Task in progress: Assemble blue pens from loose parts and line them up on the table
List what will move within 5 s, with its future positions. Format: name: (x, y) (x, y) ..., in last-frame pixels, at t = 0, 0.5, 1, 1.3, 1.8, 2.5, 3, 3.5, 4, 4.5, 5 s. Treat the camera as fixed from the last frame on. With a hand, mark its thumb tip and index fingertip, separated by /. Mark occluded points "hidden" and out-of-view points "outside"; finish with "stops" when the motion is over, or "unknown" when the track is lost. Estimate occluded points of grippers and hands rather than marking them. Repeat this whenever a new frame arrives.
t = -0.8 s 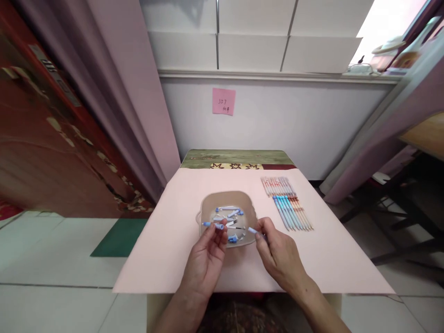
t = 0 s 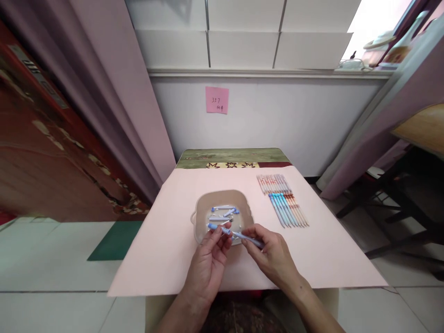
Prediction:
blue upper pen barrel: (219, 228) (211, 225) (205, 222) (208, 222) (205, 223) (213, 224) (205, 225) (205, 225) (206, 223) (210, 223) (211, 221)
pale blue lower pen barrel with refill: (250, 240) (243, 224) (241, 229) (247, 234) (237, 231) (240, 235) (231, 236) (231, 237) (231, 236) (233, 238) (231, 240)
left hand: (222, 230)/(221, 226) (214, 228)/(217, 222) (208, 224)/(209, 222) (210, 223)/(212, 222) (214, 224)/(214, 222) (222, 227)/(220, 223) (216, 228)/(211, 225) (217, 230)/(213, 225) (218, 228)/(214, 224) (220, 226)/(217, 223) (220, 228)/(221, 230)
right hand: (245, 240)/(242, 237) (246, 228)/(244, 226) (243, 227)/(239, 226) (241, 234)/(241, 231) (235, 234)/(236, 228) (236, 235)/(233, 231) (234, 241)/(233, 235) (232, 241)/(233, 238) (233, 242)/(235, 235) (233, 243)/(234, 241) (234, 245)/(232, 241)

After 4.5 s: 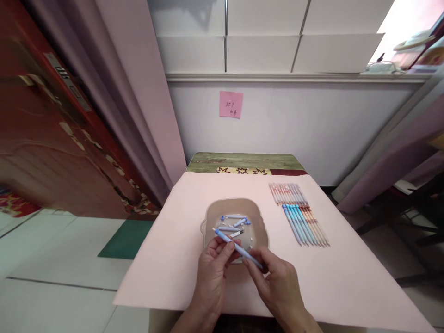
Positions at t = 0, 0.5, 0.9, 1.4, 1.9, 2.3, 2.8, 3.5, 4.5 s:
blue upper pen barrel: (223, 236) (225, 235) (226, 237) (227, 238) (254, 223) (268, 223) (261, 224) (238, 238) (241, 237)
pale blue lower pen barrel with refill: (248, 256) (247, 259) (246, 261) (243, 265) (261, 253) (275, 254) (269, 255) (248, 264) (251, 259)
blue pen clip cap: (225, 216) (225, 216) (225, 216) (225, 216) (225, 216) (225, 214) (225, 211) (228, 221) (235, 223)
left hand: (235, 242)/(230, 237) (235, 244)/(235, 246) (236, 246)/(237, 249) (237, 249)/(238, 250) (236, 227)/(236, 228) (227, 217)/(229, 219) (228, 213)/(232, 213) (228, 222)/(228, 216) (237, 225)/(235, 221)
right hand: (248, 262)/(248, 260) (250, 265)/(247, 260) (246, 262)/(246, 273) (242, 269)/(245, 275) (259, 251)/(257, 254) (272, 247)/(270, 253) (268, 252)/(265, 259) (248, 266)/(246, 275) (253, 266)/(251, 262)

